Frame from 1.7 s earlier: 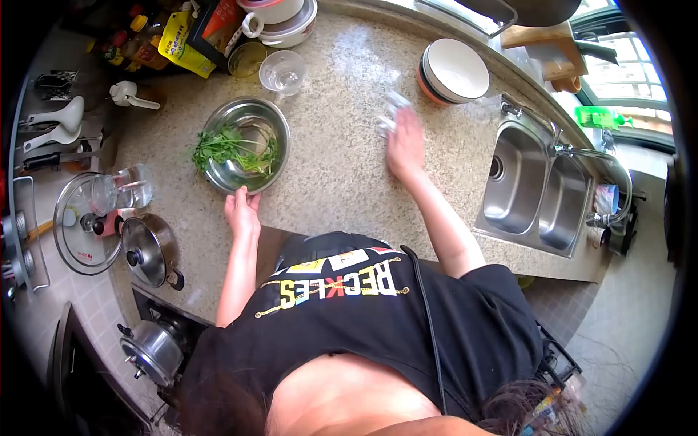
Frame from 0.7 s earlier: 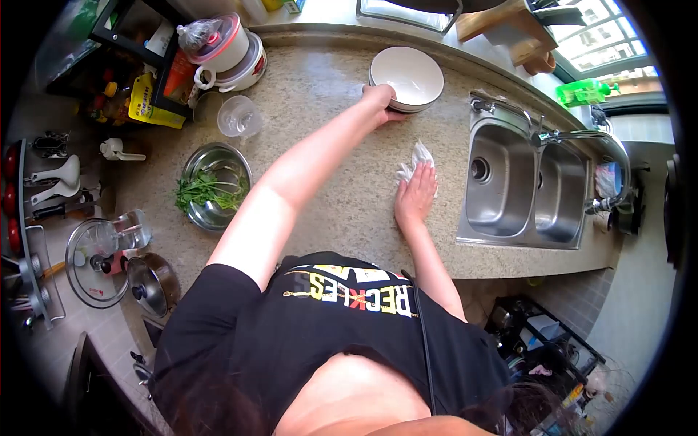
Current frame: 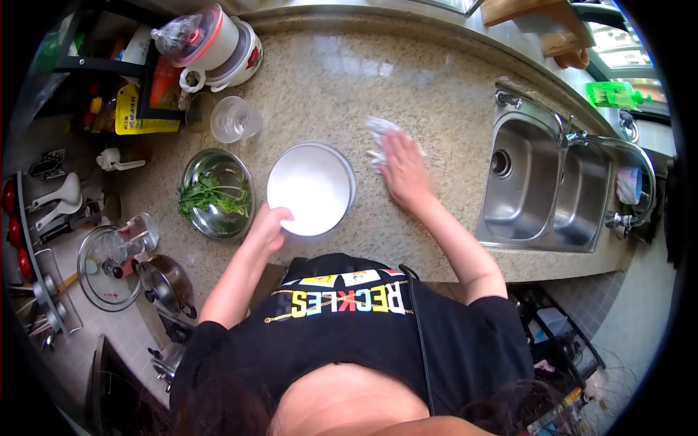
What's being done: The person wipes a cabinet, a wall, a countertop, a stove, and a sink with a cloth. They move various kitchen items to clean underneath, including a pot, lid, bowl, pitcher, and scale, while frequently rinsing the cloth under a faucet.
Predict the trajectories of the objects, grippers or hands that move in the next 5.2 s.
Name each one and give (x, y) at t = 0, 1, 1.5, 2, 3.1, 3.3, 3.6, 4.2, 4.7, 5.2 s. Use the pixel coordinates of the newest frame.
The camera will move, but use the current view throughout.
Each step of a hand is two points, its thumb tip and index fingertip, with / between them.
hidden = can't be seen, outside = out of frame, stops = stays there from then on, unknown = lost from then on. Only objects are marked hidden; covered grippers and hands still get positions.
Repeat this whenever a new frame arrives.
white cloth: (382, 140) (392, 133) (324, 45) (492, 113) (417, 146) (369, 187) (390, 116) outside outside outside
stack of bowls: (311, 190) (298, 197) (306, 157) (314, 97) (300, 143) stops
green carton box: outside outside outside outside outside outside outside outside (206, 4) (216, 3)
left hand: (293, 217)/(297, 192) (284, 226)/(286, 206) (293, 186)/(297, 170) (300, 122)/(306, 116) (283, 178)/(289, 168) (269, 199)/(243, 170) (265, 44)/(242, 19) outside (206, 20)/(197, 18) (220, 18)/(209, 15)
right hand: (384, 165)/(387, 136) (389, 149)/(397, 126) (335, 52)/(329, 35) (480, 123)/(495, 114) (417, 168)/(426, 156) (390, 201)/(386, 184) (414, 125)/(408, 115) outside outside outside

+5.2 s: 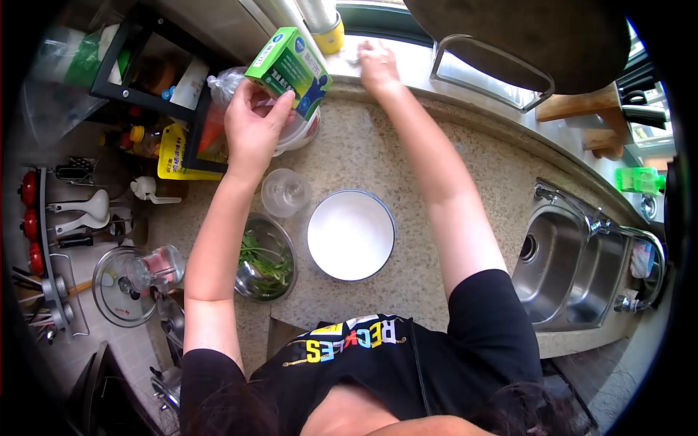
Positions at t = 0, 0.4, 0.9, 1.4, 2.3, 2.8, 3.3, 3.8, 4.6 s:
white cloth: (356, 54) (393, 72) (393, 88) (396, 87) (532, 181) (577, 138) (530, 143) (556, 132) (532, 157)
stack of bowls: (351, 234) (351, 234) (351, 234) (351, 234) (351, 234) (351, 234) (351, 234) (351, 234) (366, 215)
green carton box: (289, 72) (330, 48) (354, 29) (347, 22) (348, 30) stops
left hand: (293, 94)/(280, 84) (336, 68)/(317, 60) (363, 46)/(343, 42) (360, 41)/(336, 35) (346, 126)/(342, 113) (304, 255)/(307, 238) (330, 290)/(334, 279) (339, 294)/(330, 277) (362, 252)/(359, 229)
right hand: (367, 62)/(360, 54) (394, 76)/(389, 66) (411, 94)/(405, 78) (414, 93)/(411, 81) (536, 191)/(536, 186) (574, 145)/(576, 143) (538, 157)/(532, 145) (558, 137)/(560, 133) (526, 160)/(534, 157)

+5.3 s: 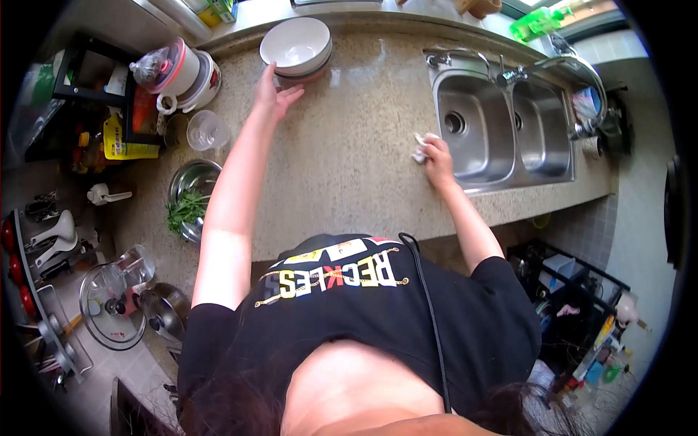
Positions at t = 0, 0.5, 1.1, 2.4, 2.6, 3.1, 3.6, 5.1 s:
white cloth: (422, 148) (348, 189) (500, 198) (526, 143) (541, 145) (549, 152) (539, 137) (543, 143)
left hand: (278, 65)/(278, 77) (322, 192)/(326, 185) (385, 237)/(383, 228) (512, 170)/(511, 164) (529, 145)/(527, 135) (515, 79)/(513, 63) (512, 97)/(517, 76) (542, 125)/(542, 124)
right hand: (429, 152)/(425, 148) (364, 197)/(358, 187) (502, 205)/(499, 196) (527, 145)/(526, 144) (544, 142)/(541, 140) (547, 142)/(543, 138) (540, 127)/(537, 123) (550, 140)/(544, 139)

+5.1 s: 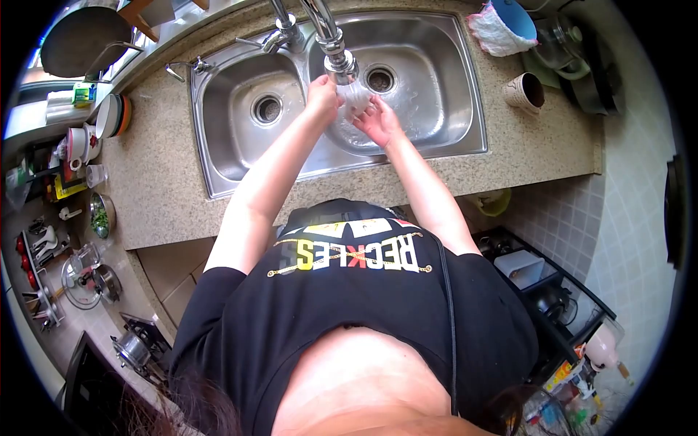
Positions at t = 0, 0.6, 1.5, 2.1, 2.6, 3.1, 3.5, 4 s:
white cloth: (353, 101) (352, 93) (345, 98) (350, 96) (350, 98) (351, 98) (337, 96) (344, 102)
chrome gooseneck faucet spout: (321, 15) (321, 15) (321, 15) (321, 15) (321, 15) (321, 15) (321, 15) outside
left hand: (336, 77)/(340, 74) (344, 81)/(361, 86) (334, 96)/(333, 83) (341, 75)/(358, 71) (336, 86)/(333, 80) (331, 103)/(338, 106) (317, 73)/(344, 73) (345, 81)/(341, 46)
right hand: (372, 94)/(362, 94) (317, 104)/(322, 101) (356, 81)/(345, 77) (337, 77)/(343, 60) (345, 89)/(345, 84) (347, 76)/(344, 82) (332, 83)/(328, 80) (346, 80)/(339, 76)

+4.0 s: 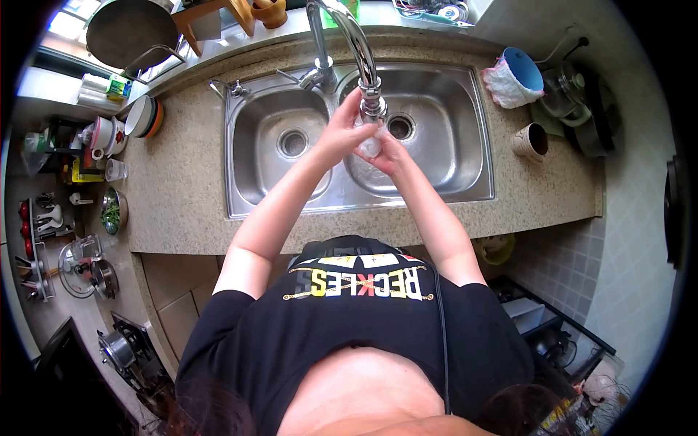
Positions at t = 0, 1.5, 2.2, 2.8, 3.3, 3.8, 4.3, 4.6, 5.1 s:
white cloth: (370, 144) (300, 20) (323, 78) (410, 120) (346, 98) (312, 85) (357, 91) (326, 65) (320, 63)
chrome gooseneck faucet spout: (349, 27) outside outside (422, 19) outside outside outside outside outside
left hand: (377, 124)/(376, 93) (411, 83)/(406, 71) (412, 96)/(392, 65) (399, 102)/(396, 74) (310, 137)/(310, 131) (295, 138)/(298, 134) (300, 91)/(291, 86) (307, 84)/(297, 80) (307, 91)/(298, 82)
right hand: (374, 124)/(367, 119) (288, 28)/(307, 13) (331, 91)/(325, 86) (418, 112)/(414, 100) (343, 94)/(347, 89) (322, 97)/(313, 87) (360, 87)/(358, 80) (318, 63)/(325, 58) (312, 57)/(324, 57)

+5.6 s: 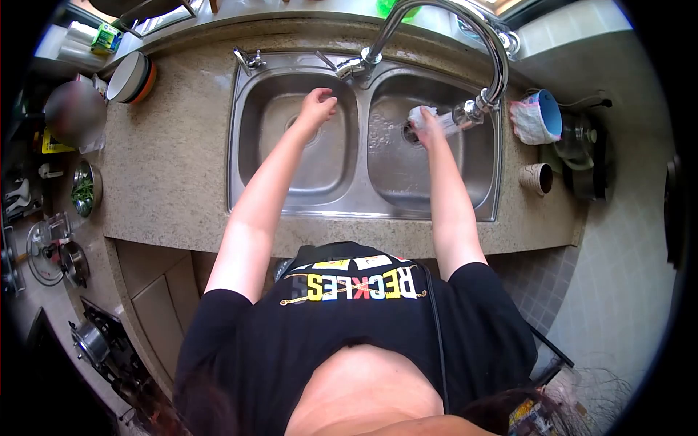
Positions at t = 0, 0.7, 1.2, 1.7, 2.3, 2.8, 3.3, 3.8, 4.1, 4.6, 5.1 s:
white cloth: (420, 118) (356, 95) (400, 91) (373, 86) (349, 207) (485, 210) (497, 129) (401, 148) (477, 96) (502, 122) (486, 213)
left hand: (336, 98)/(332, 92) (337, 151)/(338, 148) (333, 162)/(335, 159) (338, 167)/(340, 164) (337, 177)/(337, 173) (341, 182)/(342, 179) (350, 177)/(349, 176) (349, 177)/(350, 175) (349, 177)/(351, 174) (351, 177)/(351, 175) (347, 187)/(348, 182)
right hand: (420, 103)/(419, 103) (357, 88)/(359, 87) (404, 90)/(407, 91) (372, 86)/(374, 81) (352, 213)/(351, 211) (486, 211)/(483, 210) (498, 132)/(497, 130) (407, 142)/(408, 134) (476, 101)/(475, 96) (498, 131)/(498, 129) (491, 214)/(490, 214)

